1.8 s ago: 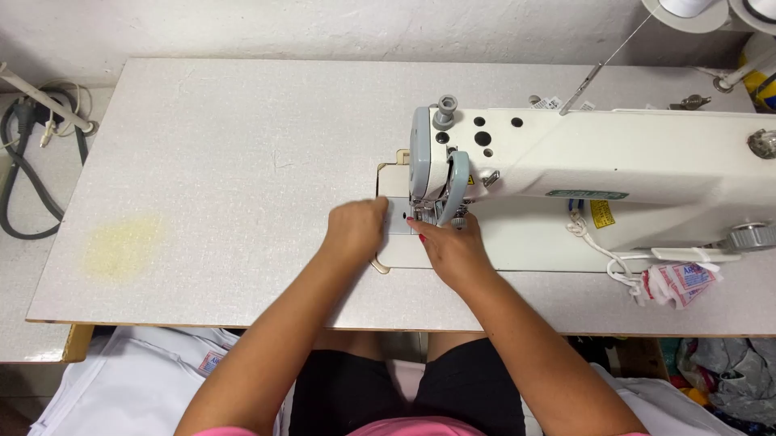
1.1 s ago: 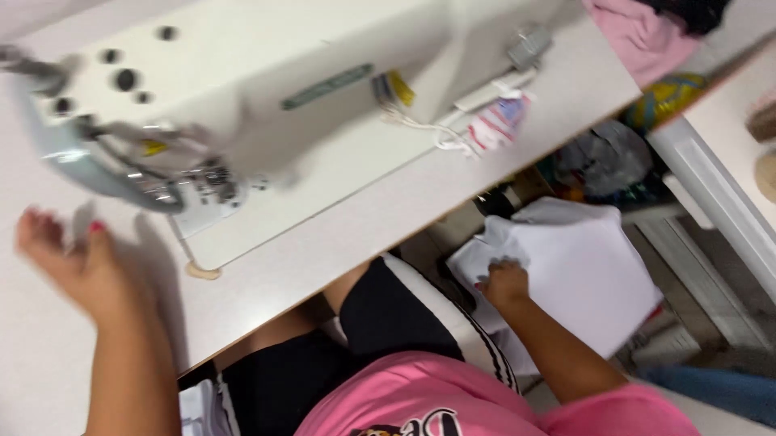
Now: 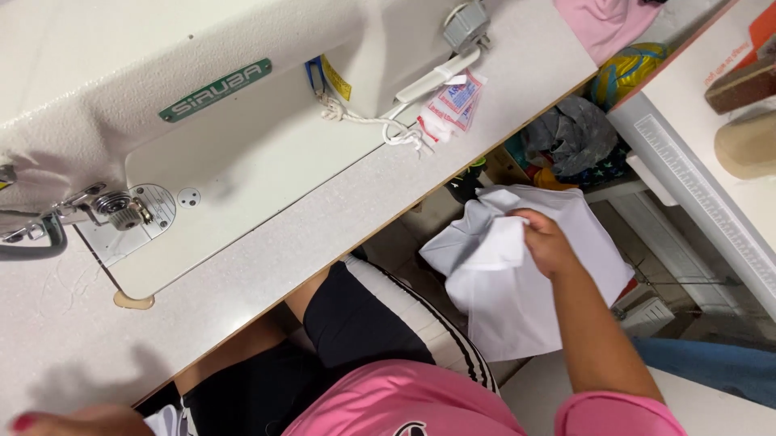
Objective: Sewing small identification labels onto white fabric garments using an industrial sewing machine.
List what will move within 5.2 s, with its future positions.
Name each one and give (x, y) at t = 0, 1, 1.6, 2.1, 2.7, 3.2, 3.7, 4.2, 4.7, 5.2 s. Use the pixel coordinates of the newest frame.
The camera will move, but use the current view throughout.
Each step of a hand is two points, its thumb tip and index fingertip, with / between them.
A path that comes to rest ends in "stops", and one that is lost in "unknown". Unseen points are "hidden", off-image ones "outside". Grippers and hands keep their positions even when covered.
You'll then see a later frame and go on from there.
white sleeveless garment: (527, 272) (601, 339) (529, 382) outside (302, 408) outside outside (142, 406) outside (198, 403)
left hand: (184, 362)/(117, 369) (543, 386)/(544, 328) (385, 394)/(384, 391) (140, 406)/(101, 375) (235, 403)/(232, 387) outside unknown
right hand: (517, 228)/(508, 216) (692, 315)/(690, 305) unknown

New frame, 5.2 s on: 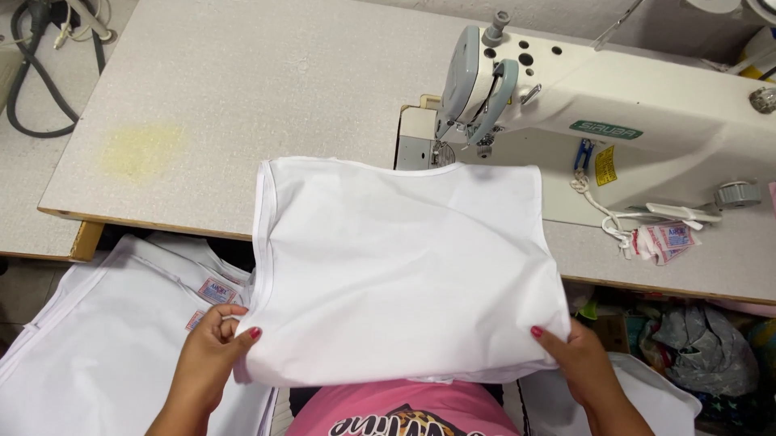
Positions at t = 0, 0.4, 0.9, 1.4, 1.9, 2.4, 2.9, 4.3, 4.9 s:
white sleeveless garment: (406, 272) (400, 286) (397, 286) (410, 267) (405, 251) (407, 238) (418, 221) (412, 217) (412, 217)
red and blue brand label: hidden hidden hidden hidden hidden hidden (670, 243) (454, 249) (431, 248)
left hand: (255, 331)/(247, 315) (263, 296)/(252, 278) (249, 244)/(263, 258) (280, 199)/(258, 158) (403, 199)/(395, 167) (398, 181)/(393, 147) (438, 323)/(447, 309) (447, 247)/(439, 228) (429, 238)/(436, 226)
right hand: (534, 332)/(535, 319) (543, 296)/(549, 277) (526, 251)/(518, 237) (535, 240)/(572, 200) (450, 210)/(466, 176) (469, 204)/(473, 176) (668, 256)/(675, 248) (454, 270)/(462, 259) (439, 243)/(440, 233)

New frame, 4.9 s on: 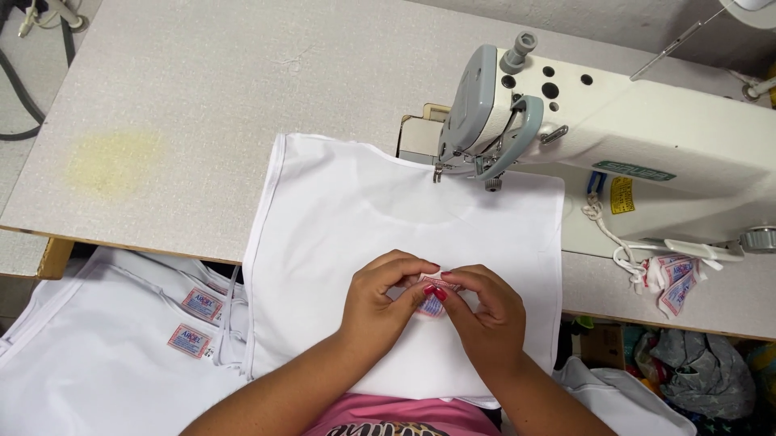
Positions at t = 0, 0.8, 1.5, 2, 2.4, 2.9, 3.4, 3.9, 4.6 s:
red and blue brand label: (432, 294) (433, 276) (412, 221) (425, 203) (419, 198) (417, 193) (416, 187) stops
left hand: (430, 282)/(438, 270) (429, 269)/(426, 272) (425, 204)/(424, 207) (434, 194)/(434, 190) (415, 228)/(415, 206) (412, 229)/(413, 199) (413, 223)/(414, 192) (413, 224)/(416, 192) (451, 322)/(464, 293)
right hand: (441, 289)/(442, 278) (444, 278)/(443, 272) (477, 235)/(470, 226) (448, 220)/(436, 211) (447, 229)/(431, 215) (446, 230)/(429, 209) (445, 218)/(430, 199) (445, 222)/(432, 201) (517, 193)/(514, 185)

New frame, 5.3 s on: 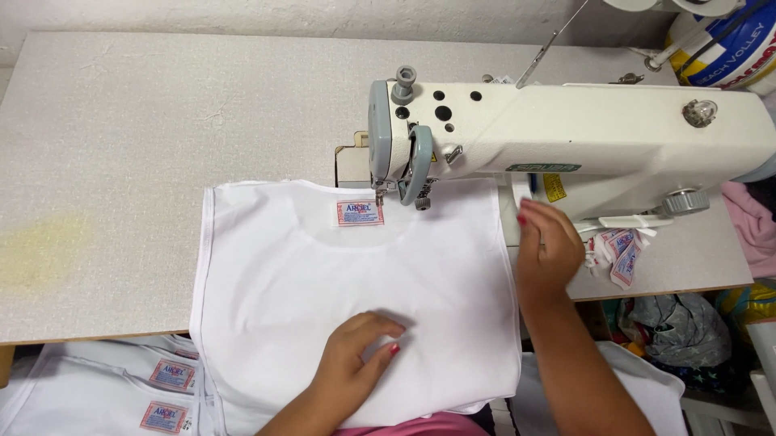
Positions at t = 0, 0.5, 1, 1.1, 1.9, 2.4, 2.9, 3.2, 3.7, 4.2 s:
small white size tag: (523, 194) (406, 301) (396, 302) (396, 306) (402, 305) (389, 215) (384, 215) (382, 209) stops
left hand: (394, 343)/(402, 337) (411, 298)/(409, 295) (406, 288)/(405, 288) (399, 285)/(411, 290) (397, 299)/(401, 308) (372, 235)/(375, 217) (378, 239)/(379, 219) (375, 240)/(378, 220) (376, 240)/(376, 225) (375, 229)/(375, 205)
right hand: (534, 214)/(519, 210) (415, 308)/(423, 281) (406, 308)/(404, 306) (412, 305)/(412, 301) (419, 299)/(418, 289) (401, 201)/(411, 195) (387, 204)/(390, 195) (426, 208)/(435, 198) (613, 237)/(636, 213) (614, 239)/(634, 218)

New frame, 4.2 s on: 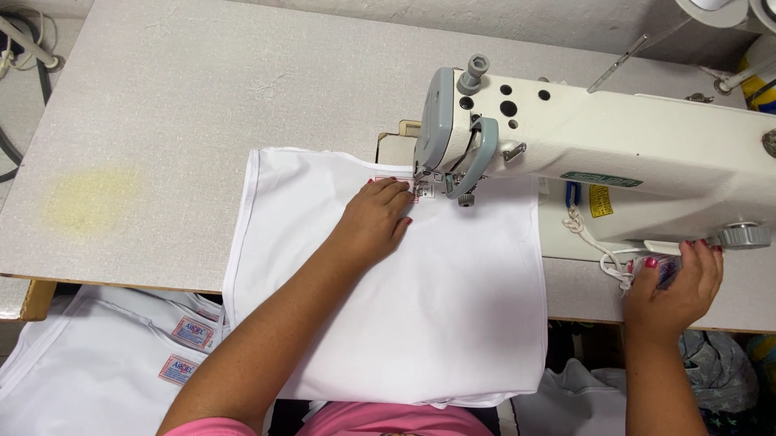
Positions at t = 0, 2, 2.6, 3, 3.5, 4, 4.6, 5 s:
white sleeveless garment: (390, 279) (392, 288) (408, 292) stops
red and blue brand label: (398, 187) (402, 218) (418, 224) (422, 231) (413, 228) stops
left hand: (408, 220)/(412, 197) (413, 257)/(425, 233) (434, 260)/(442, 236) (403, 225)/(412, 219) stops
right hand: (659, 265)/(684, 246) (769, 233)/outside (503, 175)/(512, 167) (441, 247)/(447, 221) (404, 243)/(414, 240) (407, 240)/(411, 239) (409, 238)/(413, 236) (410, 237)/(416, 233)

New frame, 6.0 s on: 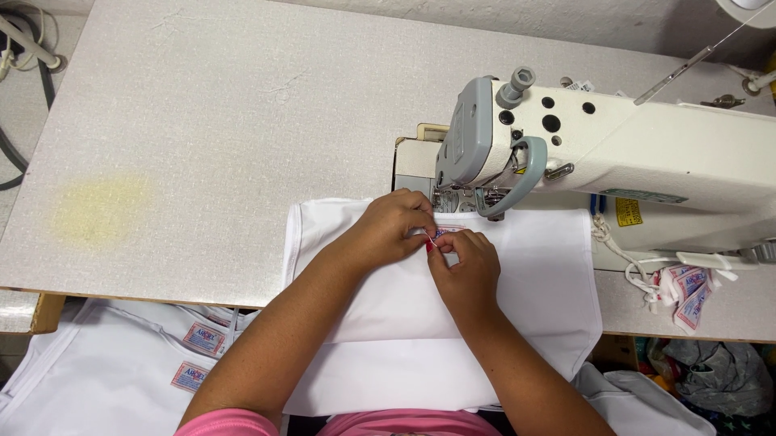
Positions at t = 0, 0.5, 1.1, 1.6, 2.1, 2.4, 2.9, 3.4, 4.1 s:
white sleeveless garment: (433, 305) (433, 305) (433, 305) (433, 305) (433, 305) (434, 307) (445, 292) stops
red and blue brand label: (445, 236) (446, 236) (444, 235) (442, 236) (442, 236) (443, 237) (454, 217) stops
left hand: (426, 238)/(434, 234) (424, 230)/(429, 230) (422, 229)/(427, 228) (421, 225)/(427, 229) (417, 225)/(424, 230) (413, 259)/(425, 236) (425, 236)/(439, 214) stops
right hand: (434, 249)/(439, 245) (434, 250)/(438, 244) (435, 249)/(438, 243) (431, 250)/(433, 244) (432, 267)/(423, 248) (434, 269)/(426, 249) (447, 245)/(439, 222) (447, 242)/(438, 219) (451, 249)/(442, 223)

